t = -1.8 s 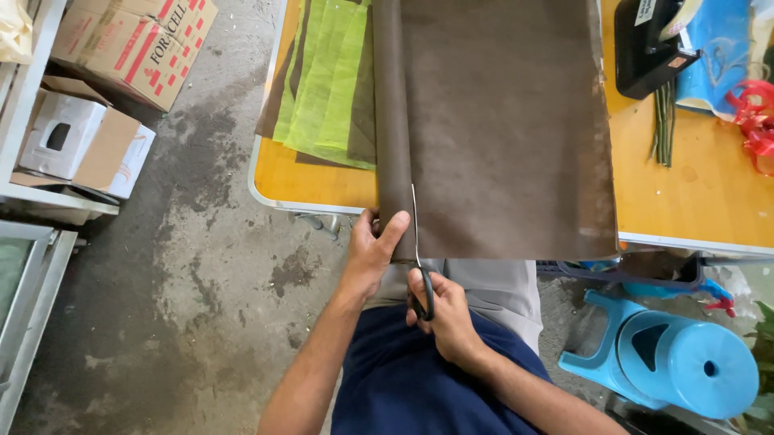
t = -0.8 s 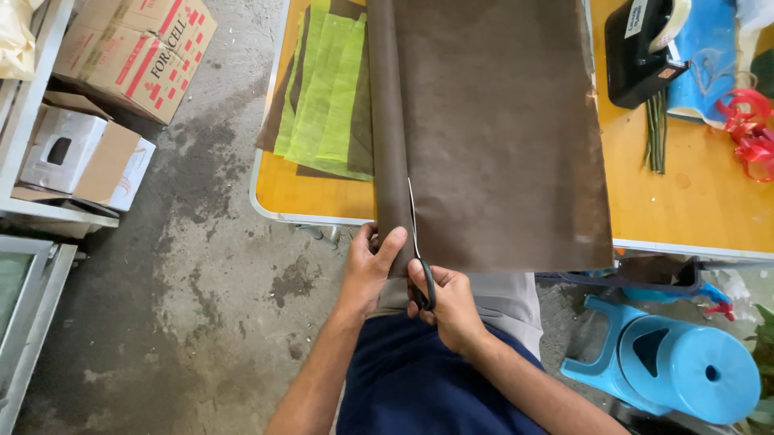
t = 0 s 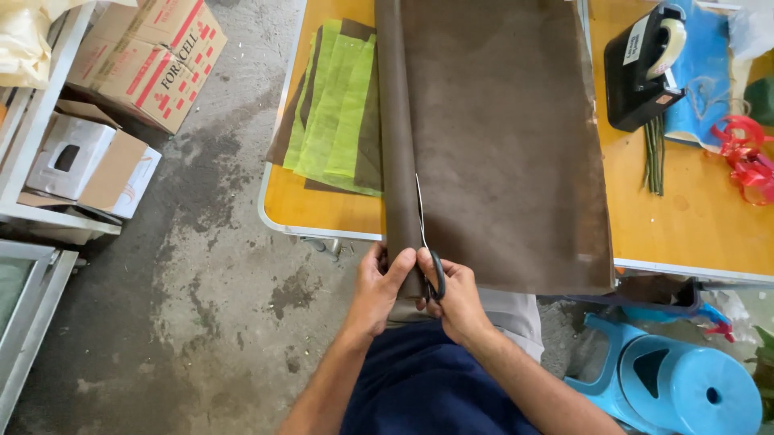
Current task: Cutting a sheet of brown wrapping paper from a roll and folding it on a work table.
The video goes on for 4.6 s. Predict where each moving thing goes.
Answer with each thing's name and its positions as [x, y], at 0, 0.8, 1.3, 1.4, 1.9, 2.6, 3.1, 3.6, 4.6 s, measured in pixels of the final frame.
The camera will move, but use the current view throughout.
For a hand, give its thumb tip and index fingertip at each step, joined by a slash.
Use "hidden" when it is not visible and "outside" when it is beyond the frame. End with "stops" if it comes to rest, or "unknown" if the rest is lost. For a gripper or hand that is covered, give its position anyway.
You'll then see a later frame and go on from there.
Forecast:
roll of brown wrapping paper: [397, 143] [399, 145] [400, 144] [399, 144] [397, 149] [398, 151] [396, 155] [398, 162] [396, 169]
black-handled scissors: [424, 244] [426, 213] [422, 190] [421, 190] [418, 169] [419, 135] [414, 113] [413, 95] [404, 60]
left hand: [423, 248]/[414, 244] [420, 259]/[409, 257] [415, 267]/[412, 258] [414, 269]/[410, 259] [412, 272]/[410, 266] [414, 280]/[412, 273] [412, 282]/[411, 275] [414, 288]/[412, 276] [419, 298]/[416, 289]
right hand: [416, 251]/[414, 277] [418, 220]/[421, 251] [418, 197]/[418, 228] [417, 194]/[417, 224] [413, 176]/[415, 209] [411, 143]/[430, 179] [406, 121]/[421, 156] [405, 105]/[420, 140] [396, 70]/[412, 102]

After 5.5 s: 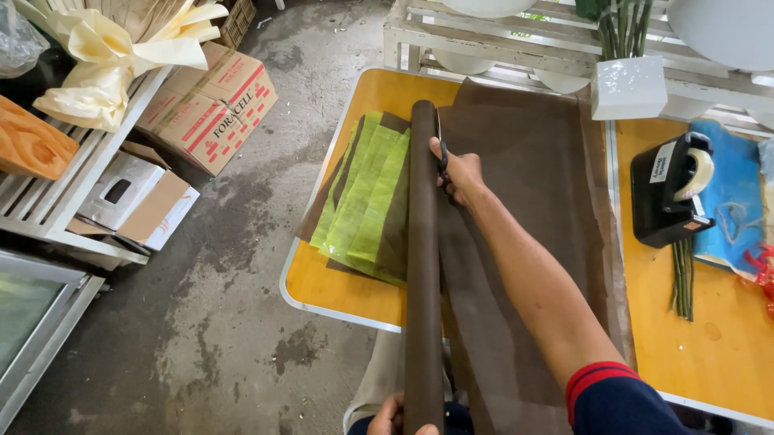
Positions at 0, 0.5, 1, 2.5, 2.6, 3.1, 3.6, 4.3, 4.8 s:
roll of brown wrapping paper: [423, 268] [413, 263] [404, 258] [434, 186] [428, 181] [453, 177] [454, 183] [441, 190] [451, 171]
black-handled scissors: [440, 145] [438, 129] [459, 113] [731, 344] stops
brown wrapping paper sheet: [522, 263] [522, 263] [522, 263] [482, 248] [479, 247] [513, 256] [495, 253] [529, 245] [550, 248]
right hand: [430, 140]/[440, 169] [429, 120]/[437, 147] [449, 110]/[453, 138] [468, 273]/[456, 255] [458, 265]/[458, 254] [525, 248]/[519, 230] [506, 262]/[492, 242] [524, 261]/[542, 234] [592, 237]/[591, 250]

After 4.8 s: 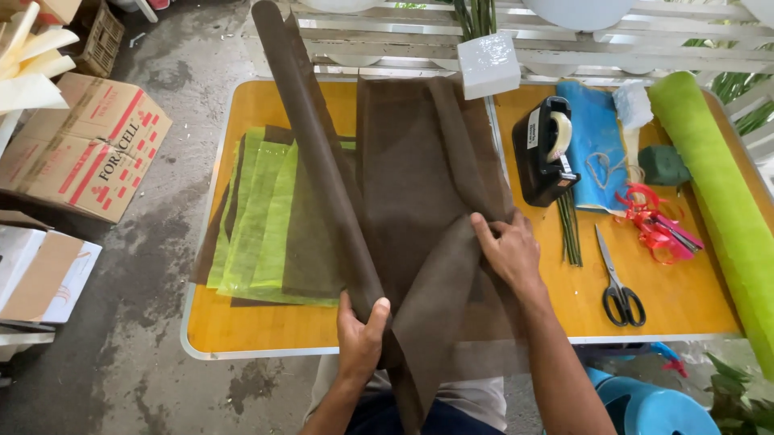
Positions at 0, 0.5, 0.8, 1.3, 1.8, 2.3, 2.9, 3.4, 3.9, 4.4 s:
roll of brown wrapping paper: [327, 184] [313, 186] [294, 188] [348, 181] [396, 238] [416, 230] [422, 238] [435, 231] [390, 231] [329, 227]
brown wrapping paper sheet: [445, 236] [418, 235] [405, 239] [416, 242] [387, 242] [387, 242] [387, 242] [387, 242] [387, 242] hidden
brown wrapping paper sheet: hidden hidden hidden hidden hidden [438, 232] [450, 234] [464, 234] [439, 232] [413, 226]
left hand: [384, 299]/[375, 286] [364, 299]/[353, 284] [343, 296]/[332, 284] [379, 311]/[356, 289] [414, 346]/[401, 335] [434, 326]/[397, 265] [435, 297]/[431, 252] [454, 298]/[452, 266] [428, 288]/[396, 254] [342, 269]/[330, 222]
right hand: [476, 218]/[485, 226] [475, 205]/[472, 184] [461, 213]/[442, 198] [393, 295]/[391, 251] [434, 235]/[424, 234] [434, 239]/[436, 215] [458, 228]/[457, 231] [470, 225]/[469, 215] [470, 222]/[472, 206] [471, 220]/[472, 205]

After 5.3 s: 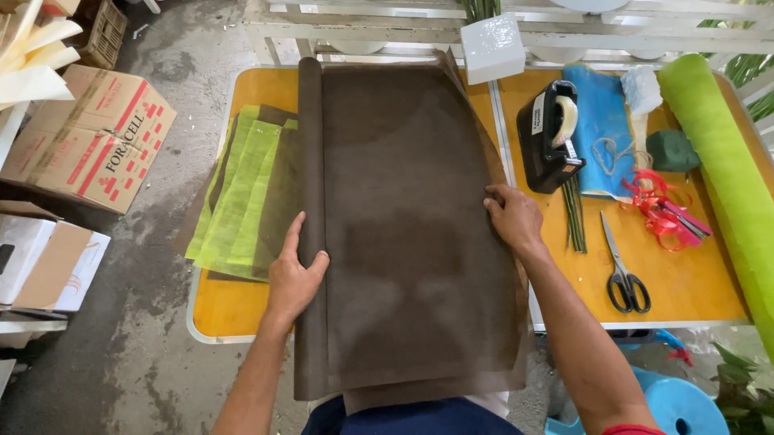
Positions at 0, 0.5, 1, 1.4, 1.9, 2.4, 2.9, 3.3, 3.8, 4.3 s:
roll of brown wrapping paper: [312, 220] [317, 217] [303, 219] [305, 217] [312, 212] [315, 212] [327, 205] [325, 211] [325, 219] [327, 230]
black-handled scissors: [619, 267] [619, 267] [619, 267] [619, 267] [619, 267] [619, 267] [619, 267] [625, 273] [637, 287] outside
brown wrapping paper sheet: [414, 217] [418, 217] [412, 214] [419, 209] [422, 206] [422, 208] [434, 198] stops
left hand: [326, 257]/[304, 214] [327, 253]/[301, 217] [318, 249]/[295, 204] [312, 246]/[298, 232] [327, 240]/[316, 226] [326, 243]/[314, 230] [347, 233]/[335, 222] [341, 234]/[337, 223] [353, 279]/[332, 276] [346, 269]/[342, 259]
right hand: [486, 201]/[487, 189] [490, 190]/[495, 191] [494, 185]/[501, 190] [498, 184]/[508, 191] [503, 185]/[512, 187] [468, 244]/[467, 220] [483, 226]/[483, 206] [622, 297]/[630, 288] [634, 309]/[645, 312] outside

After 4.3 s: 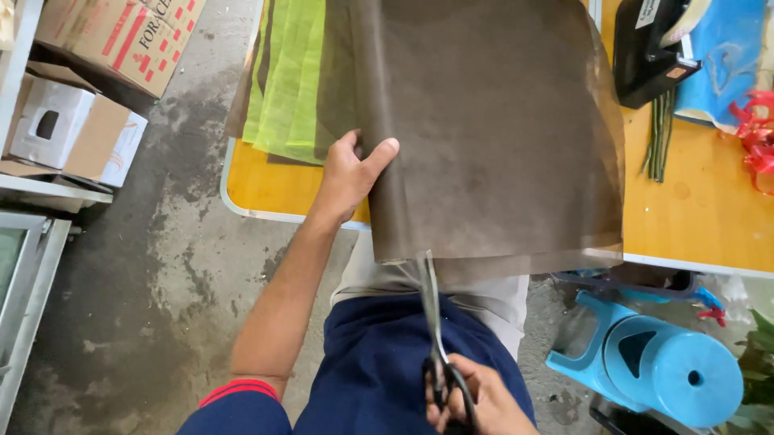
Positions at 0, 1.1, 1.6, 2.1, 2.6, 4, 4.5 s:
black-handled scissors: [438, 344] [415, 300] [415, 300] [411, 275] [408, 256] [408, 206] [406, 180]
left hand: [394, 141]/[387, 137] [395, 152]/[390, 147] [393, 151]/[390, 146] [389, 152]/[387, 147] [387, 154]/[383, 149] [389, 154]/[374, 147] [392, 163]/[386, 153]
right hand: [443, 410]/[428, 382] [409, 318]/[411, 337] [408, 318]/[413, 334] [405, 292]/[407, 315] [401, 266]/[406, 298] [397, 208]/[396, 235] [395, 184]/[390, 212]

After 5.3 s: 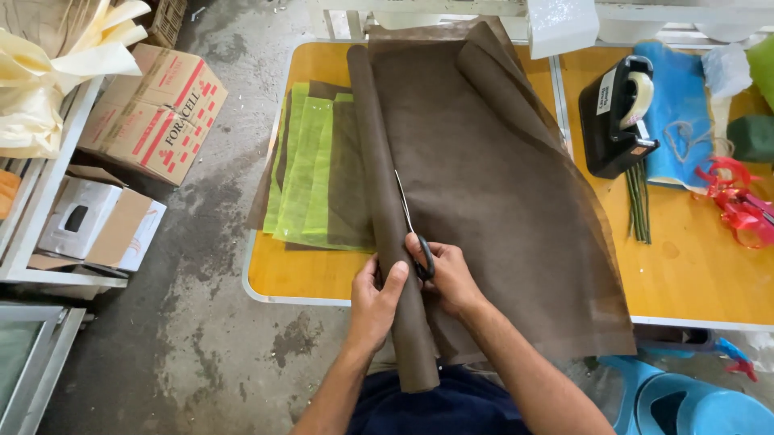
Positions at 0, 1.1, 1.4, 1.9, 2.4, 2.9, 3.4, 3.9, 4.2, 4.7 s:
roll of brown wrapping paper: [385, 211] [385, 219] [382, 220] [379, 222] [378, 225] [373, 226] [373, 229] stops
black-handled scissors: [411, 231] [399, 185] [395, 177] [390, 157] [385, 142] [380, 133] [375, 120] [370, 105] [365, 101] [362, 95]
left hand: [407, 262]/[399, 250] [398, 270]/[404, 257] [396, 269]/[402, 260] [391, 278]/[398, 267] [391, 285]/[400, 277] [385, 287]/[396, 278] [385, 293]/[393, 282] [384, 293]/[390, 283] [382, 300]/[389, 286] [382, 309]/[383, 292]
right hand: [402, 233]/[408, 264] [393, 187]/[406, 216] [389, 179]/[396, 210] [384, 157]/[395, 186] [378, 141]/[391, 170] [373, 133]/[385, 164] [365, 118]/[382, 147] [359, 104]/[377, 130] [354, 95]/[367, 124] [348, 88]/[367, 112]

